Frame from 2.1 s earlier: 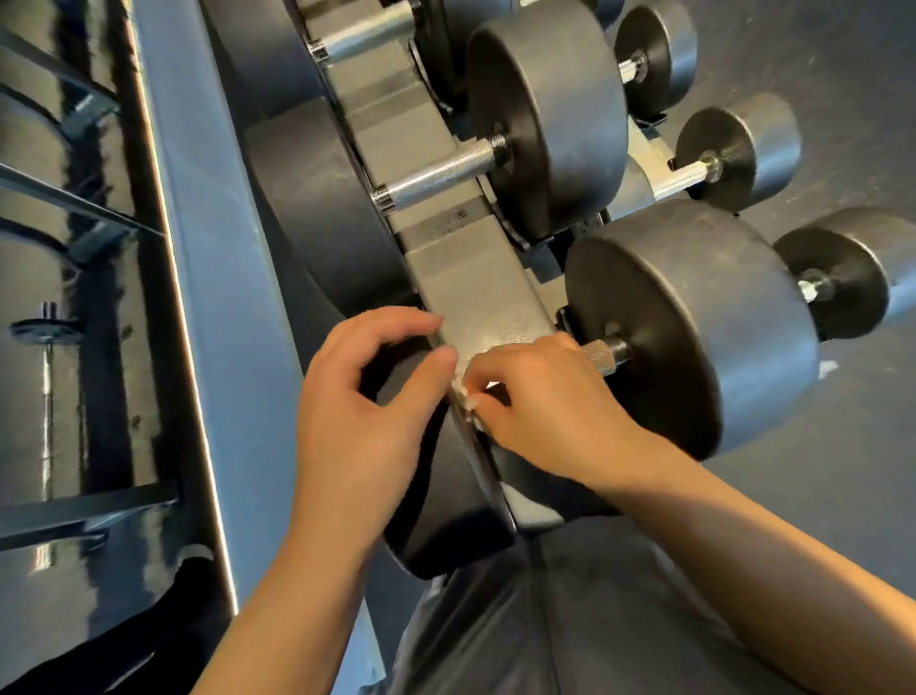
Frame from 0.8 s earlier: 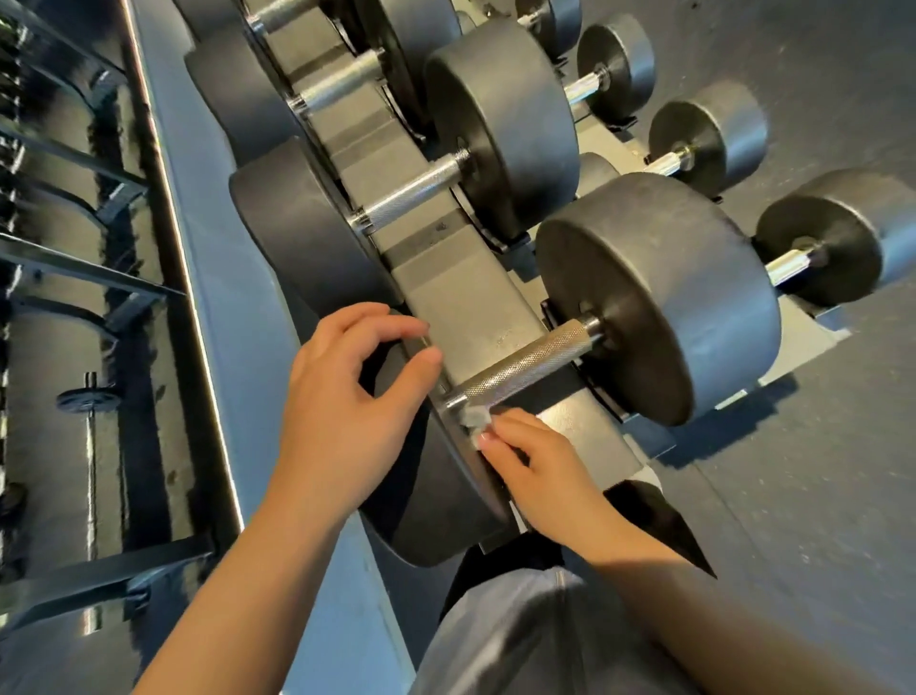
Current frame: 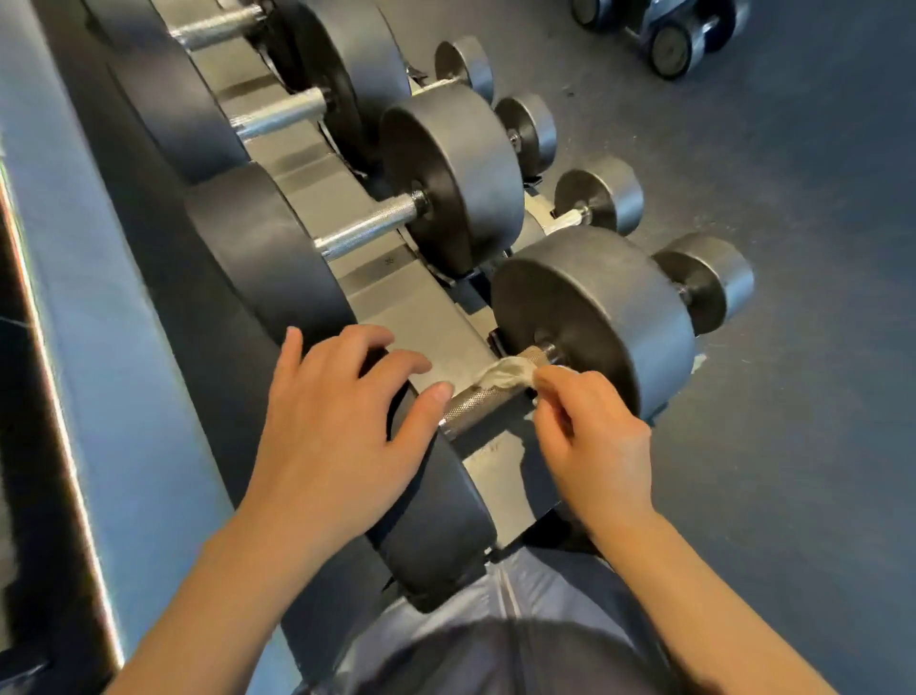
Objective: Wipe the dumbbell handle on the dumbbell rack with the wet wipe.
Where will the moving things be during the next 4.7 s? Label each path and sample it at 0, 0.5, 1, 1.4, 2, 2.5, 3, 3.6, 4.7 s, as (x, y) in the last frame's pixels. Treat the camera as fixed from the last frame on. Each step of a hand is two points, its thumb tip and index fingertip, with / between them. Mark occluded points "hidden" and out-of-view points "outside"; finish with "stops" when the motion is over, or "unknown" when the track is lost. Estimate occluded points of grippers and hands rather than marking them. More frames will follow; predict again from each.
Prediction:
crumpled white wet wipe: (508, 374) (526, 331) (551, 351) (524, 339) (522, 330) (561, 346) (557, 373) (538, 340) (486, 357)
left hand: (446, 381)/(435, 371) (487, 399)/(480, 404) (457, 427)/(485, 409) (454, 423)/(490, 402) (459, 415)/(487, 386) (453, 418)/(486, 391) (463, 418)/(483, 400) (457, 411)/(486, 390) (393, 324)/(407, 296)
right hand: (552, 390)/(540, 374) (549, 403)/(554, 345) (549, 388)/(563, 384) (572, 384)/(566, 333) (548, 367)/(540, 332) (546, 393)/(558, 356) (542, 379)/(525, 361) (548, 383)/(550, 313) (506, 367)/(500, 354)

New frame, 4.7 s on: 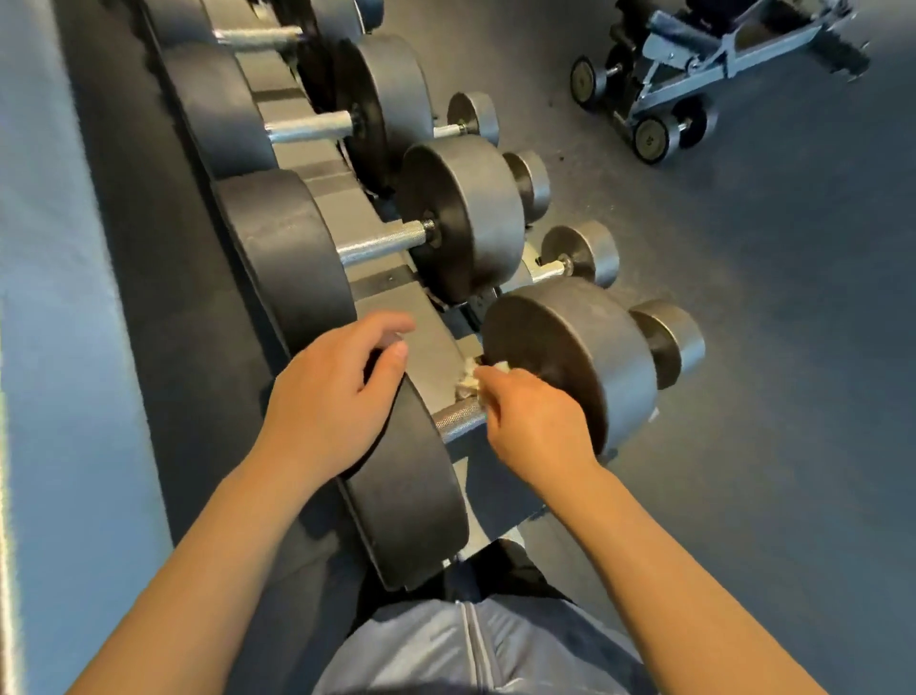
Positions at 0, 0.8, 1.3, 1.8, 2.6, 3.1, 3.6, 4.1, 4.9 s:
crumpled white wet wipe: (472, 380) (440, 402) (453, 398) (465, 394) hidden hidden hidden hidden (498, 371)
left hand: (404, 336)/(417, 314) (388, 379)/(399, 359) (382, 377)/(398, 364) (384, 380)/(401, 368) (384, 381)/(400, 371) (390, 384)/(407, 376) (391, 383)/(409, 377) (386, 382)/(406, 378) (451, 420)/(442, 412)
right hand: (489, 391)/(484, 379) (438, 436)/(447, 435) (506, 409)/(513, 384) (454, 420)/(448, 396) (494, 430)/(491, 407) (432, 459)/(428, 439) (421, 409)/(413, 401) (412, 419)/(406, 406) (506, 447)/(506, 412)

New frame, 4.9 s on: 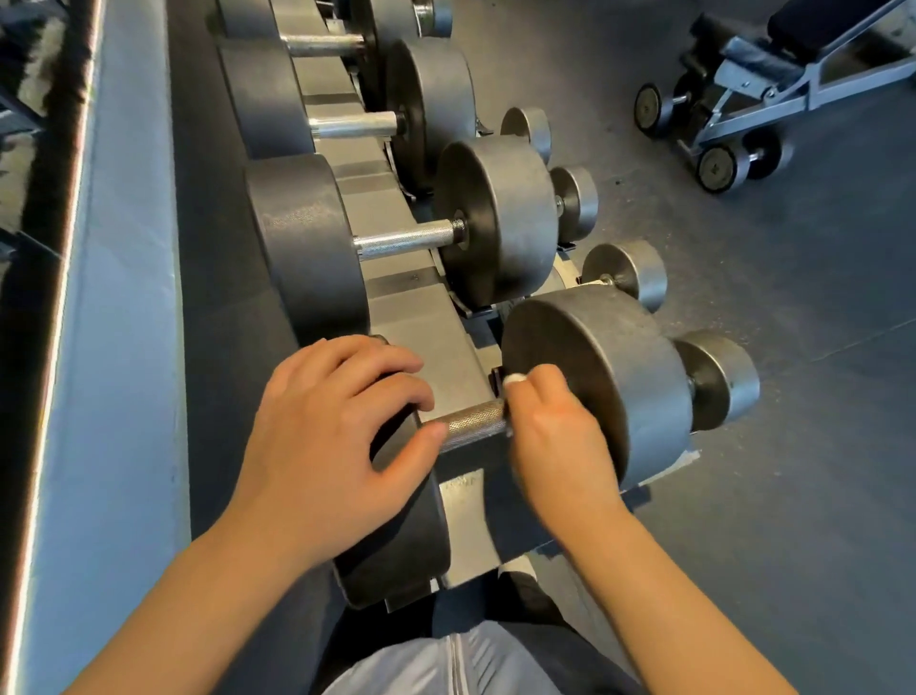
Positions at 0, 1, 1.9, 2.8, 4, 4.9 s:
crumpled white wet wipe: (512, 380) (435, 422) (464, 449) (510, 437) (431, 459) hidden
left hand: (439, 418)/(436, 411) (424, 389)/(431, 404) (431, 405)/(429, 416) (427, 404)/(429, 413) (379, 361)/(406, 362) (354, 359)/(368, 337)
right hand: (511, 465)/(515, 425) (427, 449)/(411, 429) (446, 466)/(443, 436) (509, 427)/(501, 418) (429, 470)/(423, 489) (495, 379)/(488, 373)

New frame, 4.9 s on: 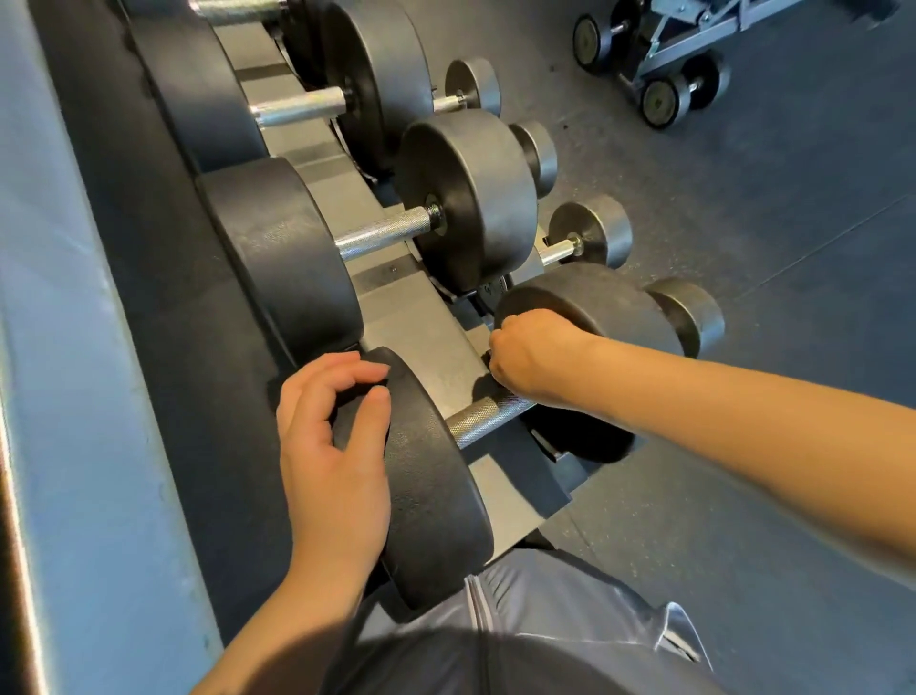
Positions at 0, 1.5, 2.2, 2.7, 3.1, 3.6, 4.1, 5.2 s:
crumpled white wet wipe: hidden hidden (419, 242) (431, 201) (447, 216) (450, 225) (447, 254) (432, 222)
left hand: (382, 390)/(390, 365) (289, 249)/(294, 208) (274, 236)/(312, 196) (304, 178)/(345, 193) (284, 185)/(327, 214) (285, 177)/(319, 214) (288, 181)/(318, 213) (277, 154)/(296, 180)
right hand: (499, 367)/(488, 360) (428, 388)/(436, 393) (423, 222)/(428, 226) (437, 255)/(437, 230) (440, 261)/(442, 230) (444, 258)/(444, 244) (448, 293)/(449, 276) (404, 198)/(419, 206)

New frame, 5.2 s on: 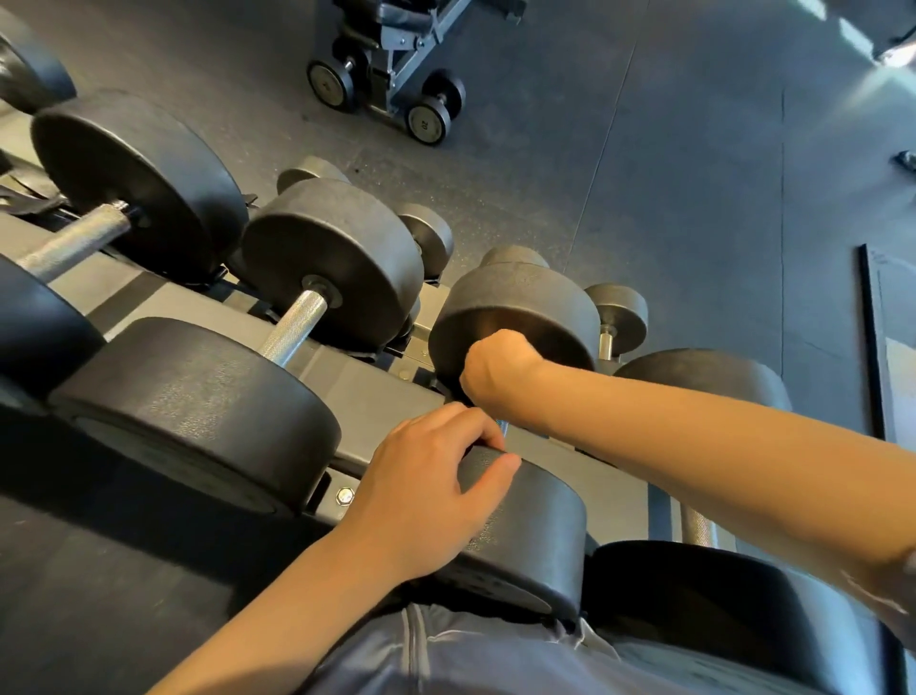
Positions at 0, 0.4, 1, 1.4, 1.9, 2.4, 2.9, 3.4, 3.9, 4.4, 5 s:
crumpled white wet wipe: (509, 378) (505, 372) (494, 366) (502, 403) (513, 452) (525, 505) (516, 484) (475, 469) (478, 468) (481, 467) (480, 493)
left hand: (520, 458)/(507, 460) (516, 450)/(509, 454) (499, 433)/(499, 426) (483, 399)/(495, 394) (484, 392)/(487, 363) (482, 400)/(486, 374) (483, 401)/(484, 376) (443, 382)/(431, 334) (463, 380)/(432, 333) (449, 393)/(447, 342) (477, 396)/(482, 414)
right hand: (481, 374)/(479, 368) (525, 393)/(493, 361) (505, 380)/(483, 357) (485, 456)/(462, 469) (476, 460)/(451, 466) (504, 497)/(479, 503) (509, 480)/(488, 480) (475, 461)/(455, 480) (436, 459)/(460, 461) (501, 481)/(491, 476) (494, 504)/(462, 492)

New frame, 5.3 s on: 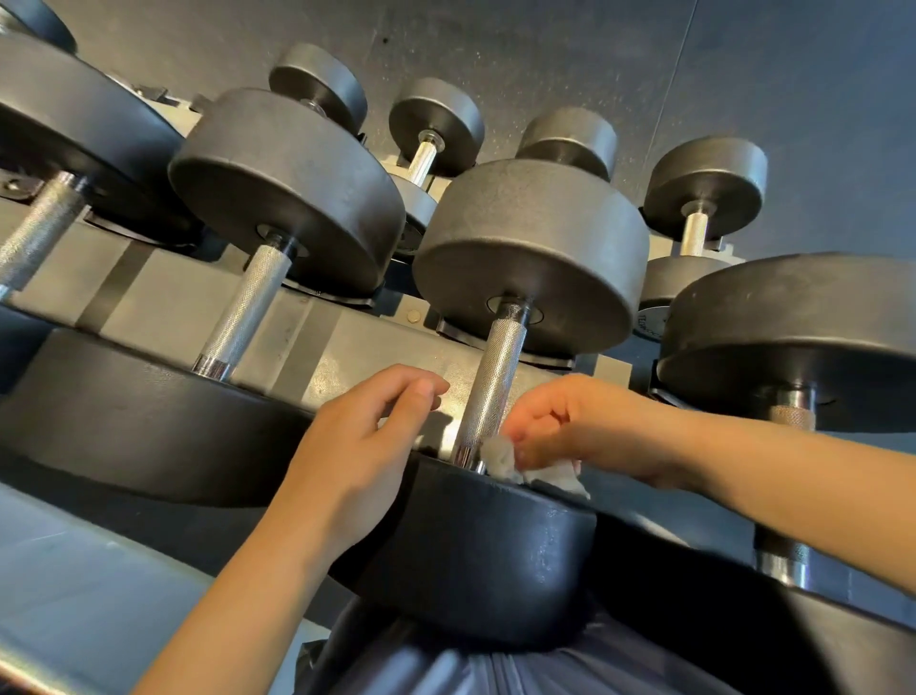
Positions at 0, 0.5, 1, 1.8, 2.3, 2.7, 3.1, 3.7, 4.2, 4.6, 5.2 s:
crumpled white wet wipe: (515, 461) (487, 319) (500, 369) (519, 345) (503, 426) (532, 329) (525, 408) (522, 374) hidden hidden hidden
left hand: (430, 369)/(456, 385) (411, 417)/(434, 392) (425, 401)/(444, 378) (427, 398)/(448, 393) (435, 424)/(468, 439) (436, 433)/(459, 464) (422, 395)/(446, 419) (410, 385)/(430, 400) (383, 403)/(392, 413) (366, 388)/(374, 393) (363, 380)/(369, 387)
right hand: (507, 453)/(504, 456) (522, 348)/(511, 334) (504, 365)/(507, 362) (526, 335)/(518, 327) (500, 422)/(500, 413) (534, 337)/(514, 330) (521, 423)/(506, 414) (514, 385)/(514, 382) (444, 426)/(440, 432) (456, 379)/(475, 378) (464, 336)/(469, 331)

